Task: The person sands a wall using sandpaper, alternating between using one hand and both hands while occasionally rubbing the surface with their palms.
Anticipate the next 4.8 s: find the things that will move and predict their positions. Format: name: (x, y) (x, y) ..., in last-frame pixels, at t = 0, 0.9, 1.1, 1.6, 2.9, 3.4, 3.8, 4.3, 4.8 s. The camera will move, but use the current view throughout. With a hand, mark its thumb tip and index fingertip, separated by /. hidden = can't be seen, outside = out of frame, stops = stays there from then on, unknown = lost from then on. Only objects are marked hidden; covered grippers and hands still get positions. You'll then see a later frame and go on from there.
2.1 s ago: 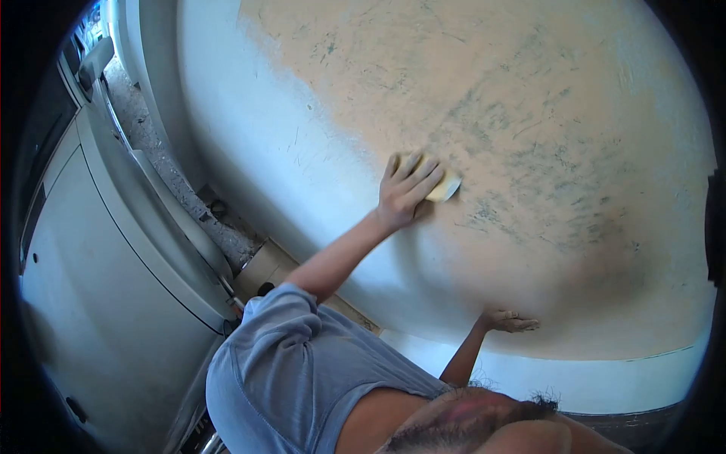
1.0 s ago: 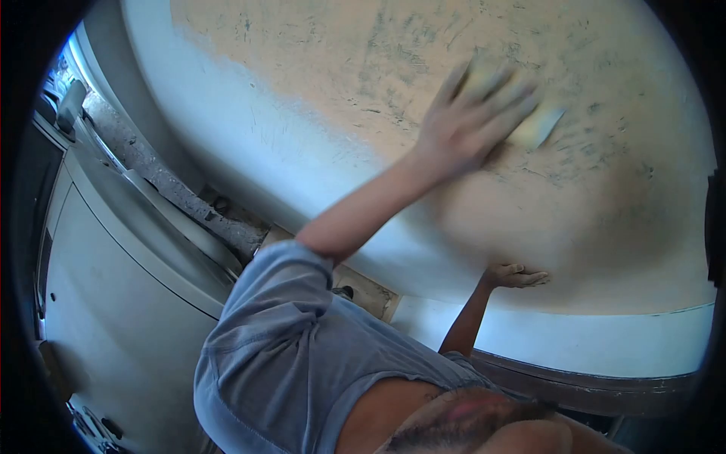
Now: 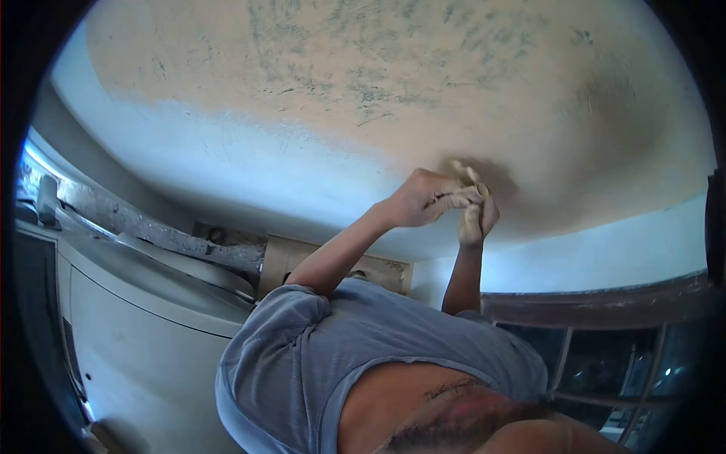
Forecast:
folded yellowish sandpaper: (467, 182) (586, 104) (466, 182) (517, 168) (516, 213) (544, 220) (569, 221) (593, 223) (548, 238)
left hand: (455, 207)/(458, 201) (388, 110)/(368, 64) (390, 123)/(380, 83) (403, 157)/(389, 121) (418, 135)/(435, 111) (425, 143)/(444, 125) stops
right hand: (474, 203)/(473, 177) (575, 99)/(582, 85) (464, 178)/(471, 162) (507, 175)/(513, 158) (515, 212)/(518, 201) (535, 223)/(546, 214) (603, 227)/(613, 219) (586, 219)/(597, 216) (544, 235)/(552, 230)

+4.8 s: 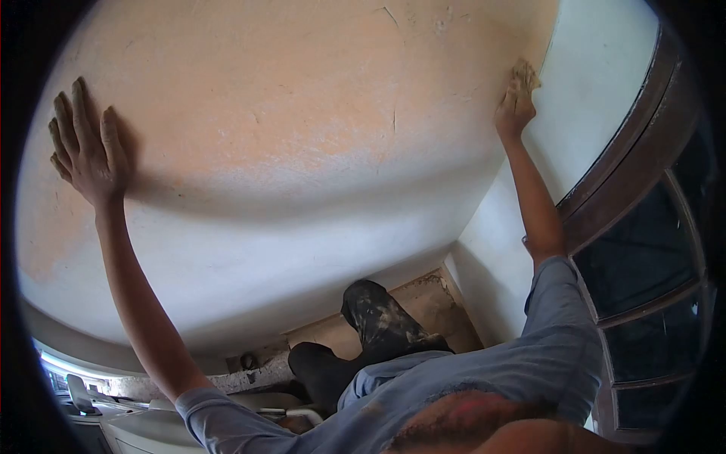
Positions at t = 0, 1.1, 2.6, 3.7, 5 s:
folded yellowish sandpaper: (524, 77) outside (257, 52) hidden hidden
left hand: (108, 112)/(82, 80) (103, 118)/(79, 89) (115, 116)/(86, 86) (106, 122)/(80, 95) (101, 129)/(70, 105)
right hand: (515, 78)/(516, 61) outside (271, 72)/(250, 57) unknown

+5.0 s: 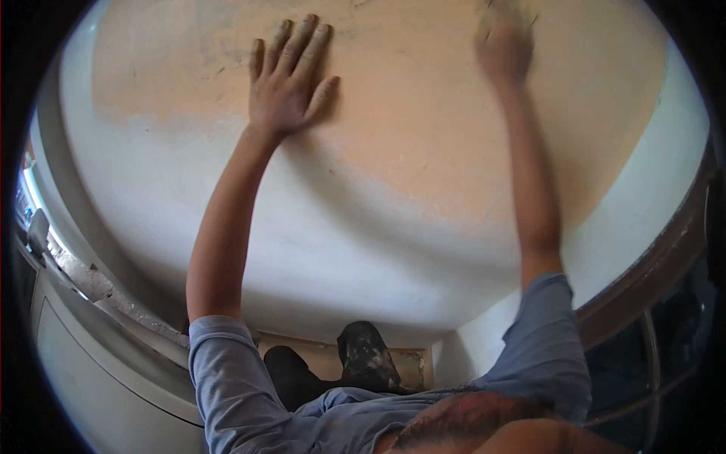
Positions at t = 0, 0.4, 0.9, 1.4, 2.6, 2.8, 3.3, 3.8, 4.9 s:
folded yellowish sandpaper: (505, 16) (523, 36) (509, 148) (532, 177) (628, 136) (587, 195) (573, 146) (588, 12) (466, 13)
right hand: (484, 25)/outside (512, 56)/(510, 33) (507, 152)/(508, 126) (524, 181)/(530, 158) (620, 139)/(624, 121) (583, 193)/(591, 177) (561, 148)/(570, 129) (573, 16)/(577, 2) (454, 17)/outside

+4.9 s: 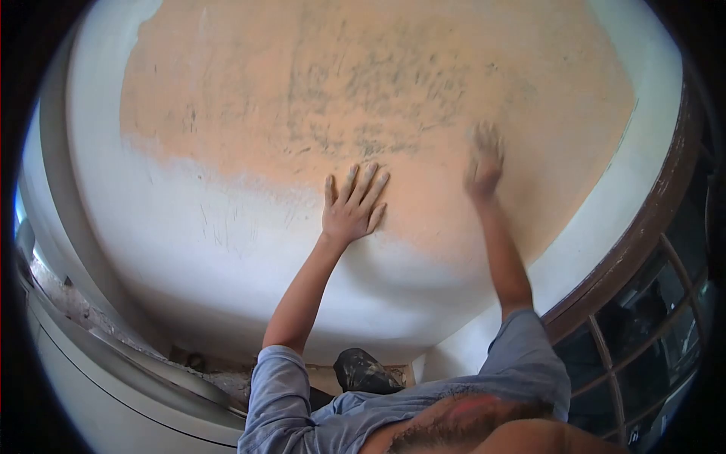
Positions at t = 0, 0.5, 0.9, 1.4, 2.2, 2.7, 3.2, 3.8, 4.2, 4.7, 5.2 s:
folded yellowish sandpaper: (485, 141) (490, 31) outside (442, 82) (540, 82) (557, 122) (604, 93) (617, 109) (611, 137) (583, 186) (593, 124)
left hand: (382, 203)/(385, 174) (387, 142)/(391, 113) (388, 140)/(391, 112) (389, 141)/(390, 112) (391, 141)/(386, 114) (394, 139)/(389, 109) (433, 13)/outside (433, 13)/outside (436, 14)/outside unknown
right hand: (477, 143)/(478, 120) (479, 44)/(482, 18) outside (445, 85)/(436, 71) (532, 86)/(534, 72) (553, 119)/(558, 104) (600, 95)/(604, 86) (614, 100)/(613, 102) (606, 140)/(611, 130) (588, 172)/(593, 170) (589, 125)/(593, 116)

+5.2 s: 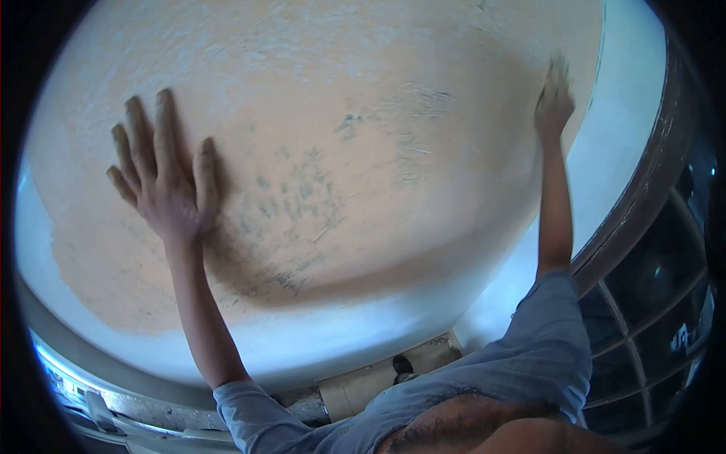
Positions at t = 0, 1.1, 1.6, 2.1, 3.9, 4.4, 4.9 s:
folded yellowish sandpaper: (557, 74) (163, 179) (119, 231) hidden hidden hidden (92, 303)
left hand: (203, 139)/(167, 94) (156, 195)/(147, 160) (122, 239)/(112, 218) unknown
right hand: (550, 77)/(553, 59) (485, 68)/(501, 34) (503, 48)/(513, 15) unknown

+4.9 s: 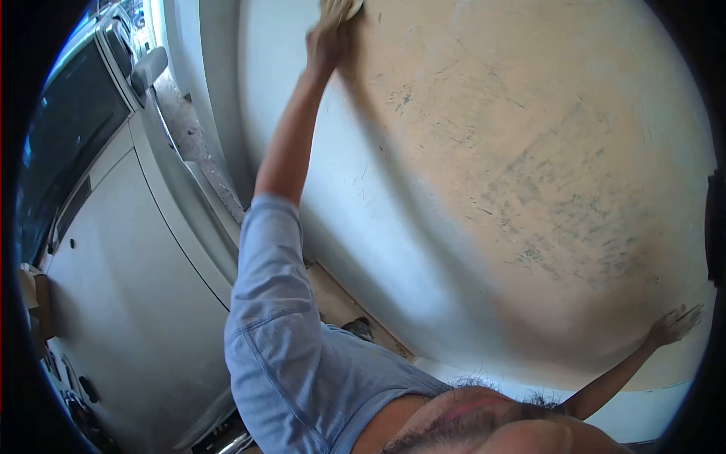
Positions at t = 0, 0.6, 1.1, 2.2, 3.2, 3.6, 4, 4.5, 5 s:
folded yellowish sandpaper: (345, 7) outside (418, 150) (467, 237) (609, 213) (568, 224) (469, 243) (483, 199) (531, 145)
left hand: (342, 22)/(348, 11) (383, 2)/outside (415, 147)/(426, 131) (470, 229)/(476, 219) (593, 233)/(614, 219) (547, 228)/(571, 215) (476, 239)/(480, 226) (485, 205)/(490, 188) (522, 154)/(533, 133)

